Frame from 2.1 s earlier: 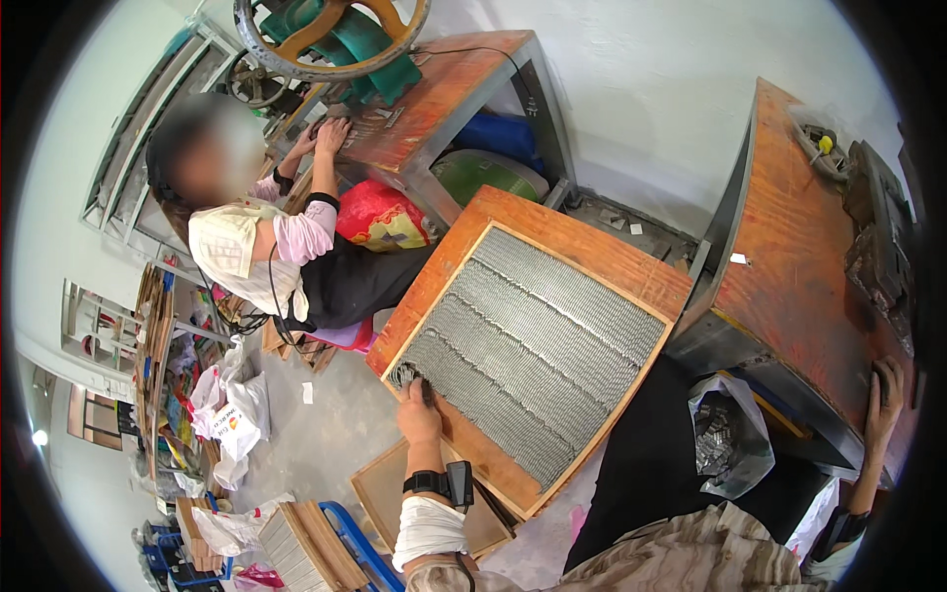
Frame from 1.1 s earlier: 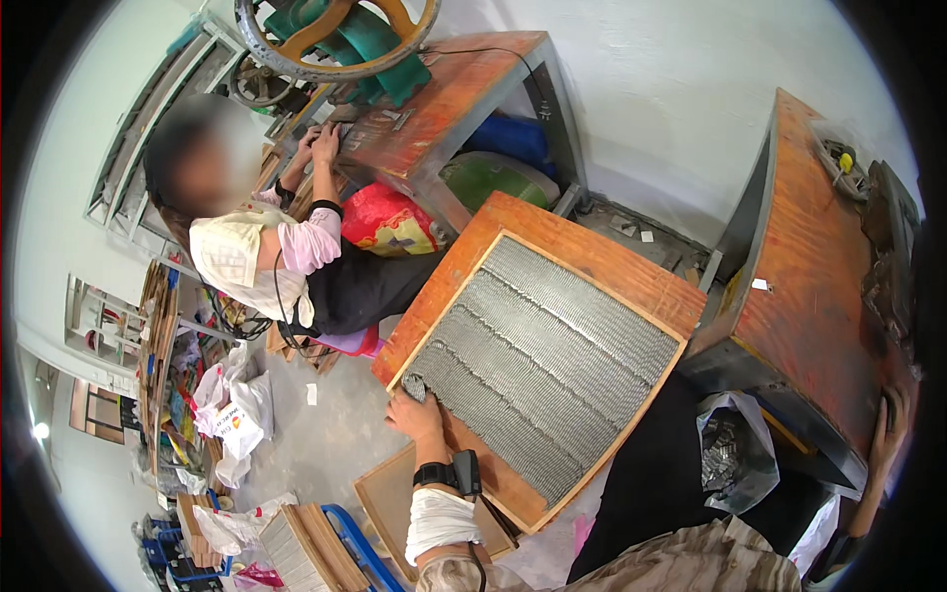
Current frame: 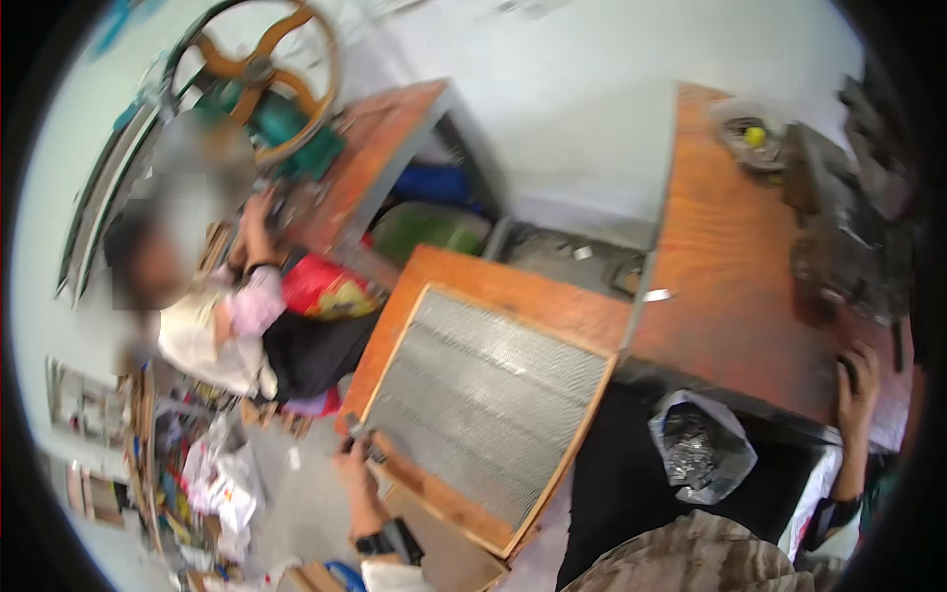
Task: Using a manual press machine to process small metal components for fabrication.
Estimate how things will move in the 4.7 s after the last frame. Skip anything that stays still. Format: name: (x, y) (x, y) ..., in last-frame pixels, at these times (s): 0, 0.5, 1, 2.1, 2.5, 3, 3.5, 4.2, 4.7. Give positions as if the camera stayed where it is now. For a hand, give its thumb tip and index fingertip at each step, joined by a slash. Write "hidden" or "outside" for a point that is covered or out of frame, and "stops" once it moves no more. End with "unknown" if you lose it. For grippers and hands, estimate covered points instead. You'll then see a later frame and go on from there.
bundle of metal link strips: (360, 437) (751, 341) (765, 345) (773, 346) (775, 341) (766, 338) (754, 332) stops
left hand: (363, 441)/(357, 434) (737, 382)/(736, 320) (748, 375)/(757, 305) (754, 373)/(769, 294) (759, 371)/(772, 293) (747, 367)/(759, 292) (738, 360)/(746, 295) (737, 358)/(744, 304) (733, 361)/(742, 303)
right hand: (843, 368)/(846, 354) (814, 380)/(827, 352) (774, 381)/(792, 311) (777, 370)/(791, 298) (777, 373)/(790, 299) (778, 376)/(794, 306) (759, 362)/(765, 310) (765, 354)/(765, 309) (771, 361)/(768, 315)

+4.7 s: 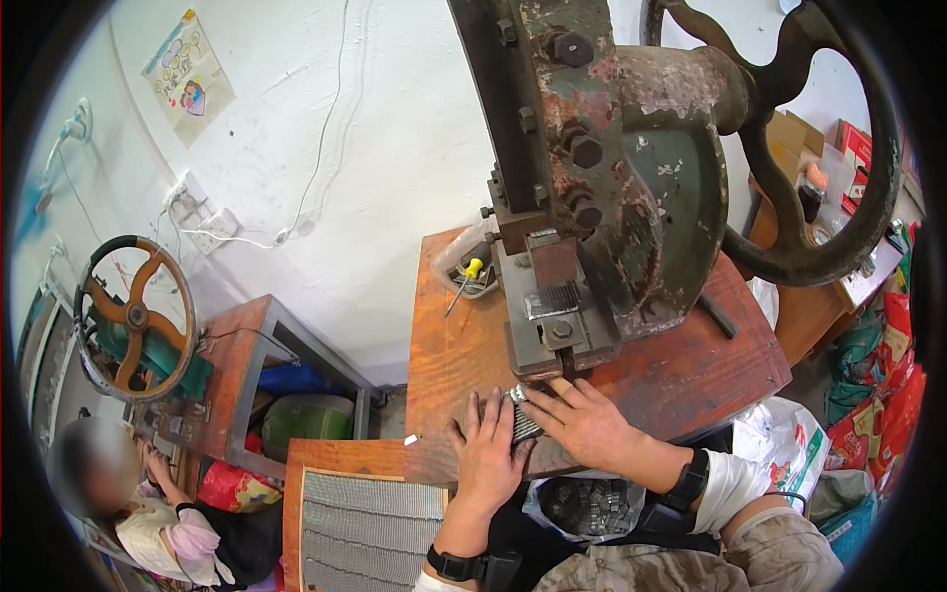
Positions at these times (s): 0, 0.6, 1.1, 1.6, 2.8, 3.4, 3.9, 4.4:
bundle of metal link strips: (525, 422) (539, 429) (543, 422) (539, 422) (506, 326) (530, 305) (548, 304) (553, 296)
left hand: (529, 444)/(509, 402) (539, 449)/(521, 417) (540, 443)/(520, 401) (536, 444)/(519, 405) (517, 341)/(489, 328) (511, 299)/(507, 272) (521, 308)/(512, 273) (526, 306)/(520, 273)
right hand: (557, 431)/(530, 403) (561, 436)/(539, 391) (559, 439)/(544, 384) (553, 436)/(535, 387) (591, 435)/(586, 403) (603, 412)/(600, 384) (557, 317)/(584, 279) (552, 316)/(579, 266)

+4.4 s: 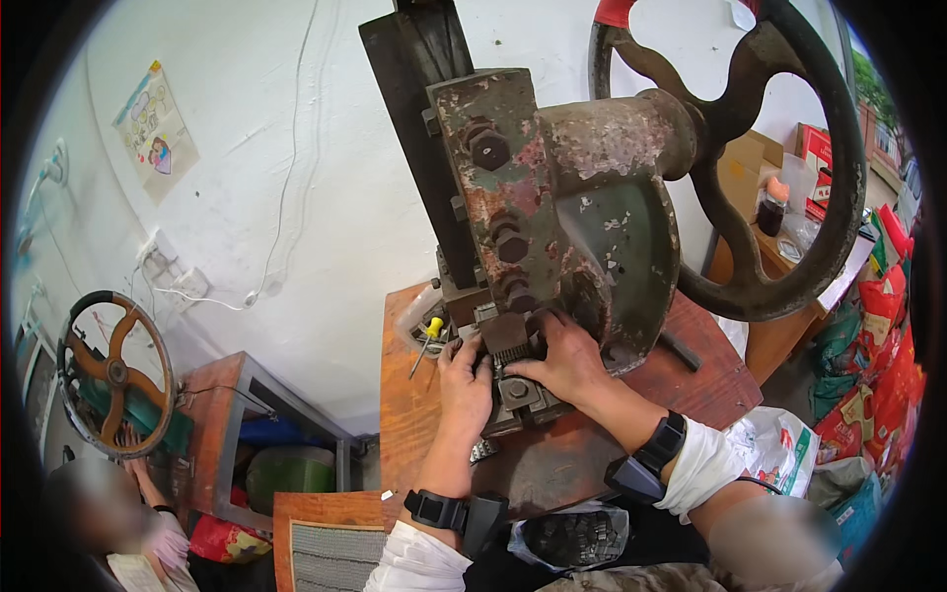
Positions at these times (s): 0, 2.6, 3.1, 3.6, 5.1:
bundle of metal link strips: (511, 352) (502, 368) (504, 359) (441, 429) (560, 462)
left hand: (486, 363)/(478, 332) (480, 376)/(478, 352) (528, 358)/(495, 343) (452, 440)/(427, 431) (568, 475)/(536, 445)
right hand: (510, 374)/(535, 321) (823, 244)/(824, 217) unknown

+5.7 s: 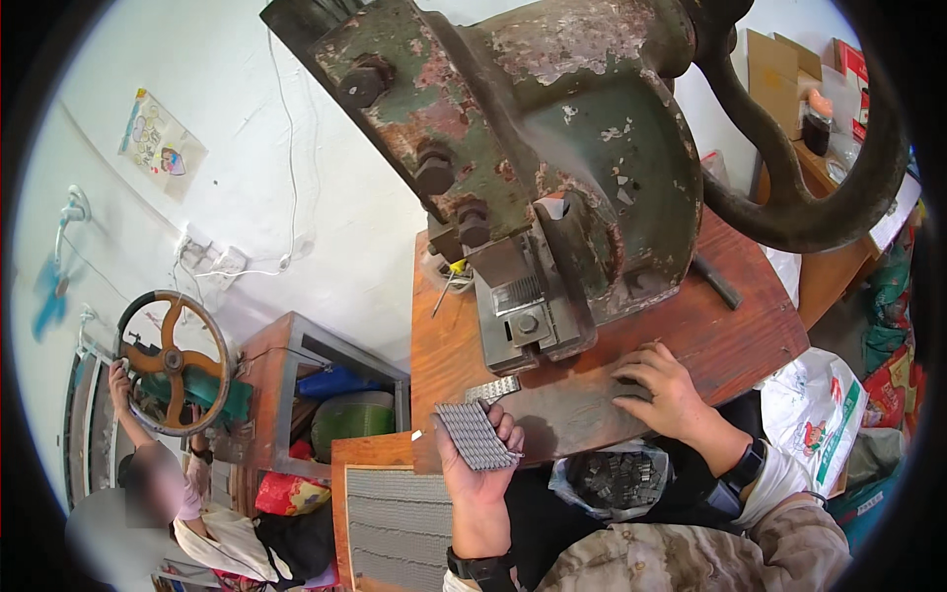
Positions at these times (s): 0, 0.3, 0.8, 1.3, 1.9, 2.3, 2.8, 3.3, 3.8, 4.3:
bundle of metal link strips: (473, 435) (485, 467) (552, 492) hidden hidden hidden hidden hidden hidden hidden
left hand: (422, 417)/(480, 410) (439, 448)/(492, 443) (542, 473)/(566, 475) (491, 398)/(477, 382) (530, 382)/(510, 378) (406, 492)/(389, 488) outside (381, 581)/(375, 579) (377, 524)/(368, 521) (395, 544)/(385, 537)
right hand: (620, 404)/(620, 374) (620, 399)/(620, 372) (618, 395)/(618, 372) (625, 397)/(624, 377) (644, 380)/(641, 364) (587, 419)/(576, 407) (478, 402)/(473, 389) (633, 451)/(628, 448) (783, 485)/(783, 489) (780, 485)/(787, 483)

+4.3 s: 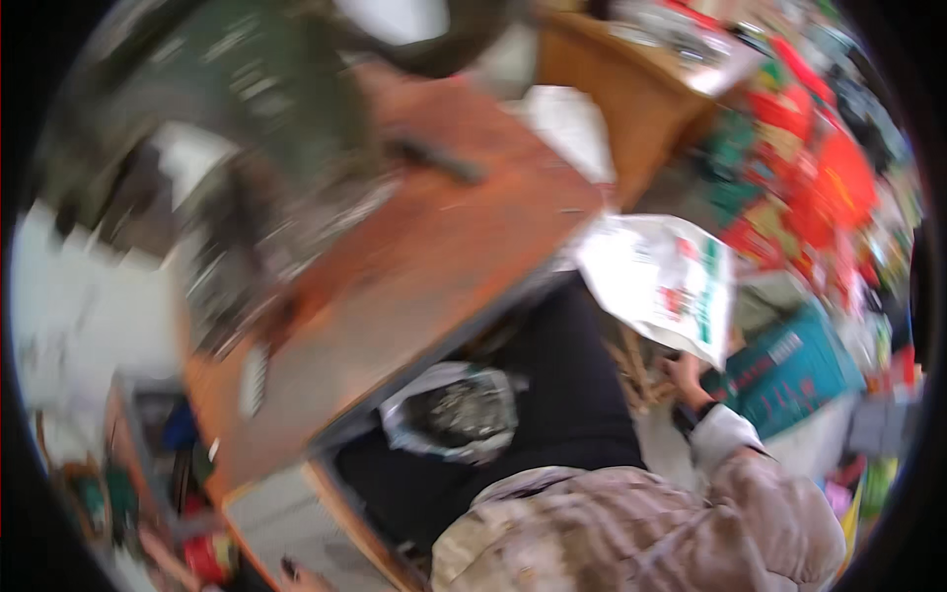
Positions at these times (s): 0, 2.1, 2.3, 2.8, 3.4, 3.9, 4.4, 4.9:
small batch of shiny metal link strips: (254, 379) (254, 379) (254, 379) (254, 379) (254, 379) (263, 359) hidden hidden
second bundle of metal link strips: hidden (307, 580) (310, 581) (305, 584) (288, 382) (292, 370) (307, 364) (308, 369)
left hand: (296, 555)/(286, 551) (321, 590)/(311, 589) outside/(310, 590) outside (288, 415)/(268, 386) (305, 388)/(278, 363) (312, 388)/(271, 349) (317, 399)/(269, 349)
right hand: (669, 362)/(676, 357) (520, 404)/(506, 403) (519, 408)/(504, 407) (513, 418)/(502, 413) (412, 417)/(392, 411) (330, 390)/(277, 350) (332, 377)/(292, 322) (329, 394)/(283, 330)

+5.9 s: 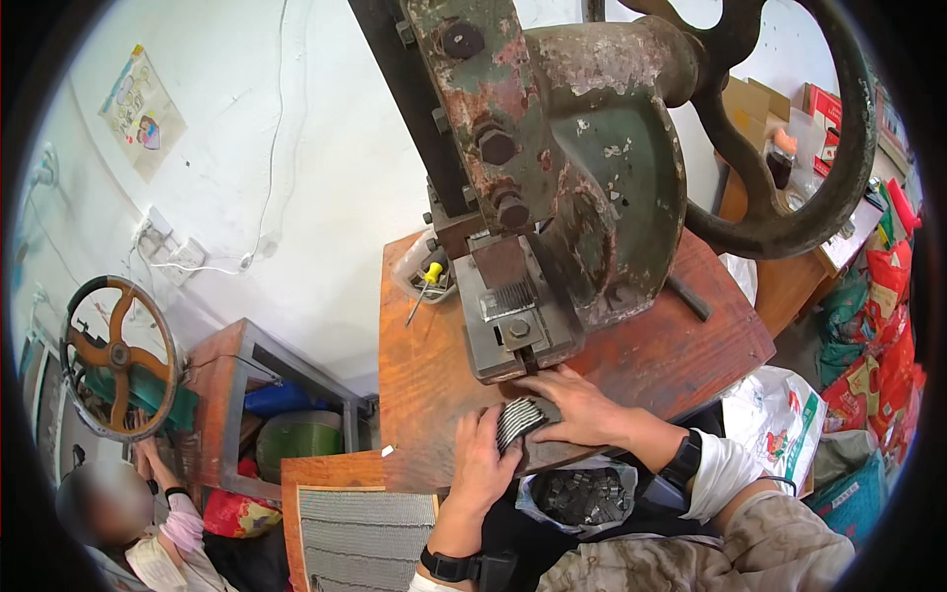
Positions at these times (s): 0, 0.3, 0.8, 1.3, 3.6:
second bundle of metal link strips: (519, 422) (430, 409) (490, 295) (503, 304) (520, 304)
left hand: (516, 441)/(497, 407) (452, 416)/(430, 394) (505, 289)/(484, 281) (476, 312)/(467, 280) (491, 314)/(490, 291)
right hand: (536, 434)/(518, 384) (567, 427)/(554, 394) (557, 432)/(547, 406) (529, 333)/(545, 293) (791, 214)/(806, 197)

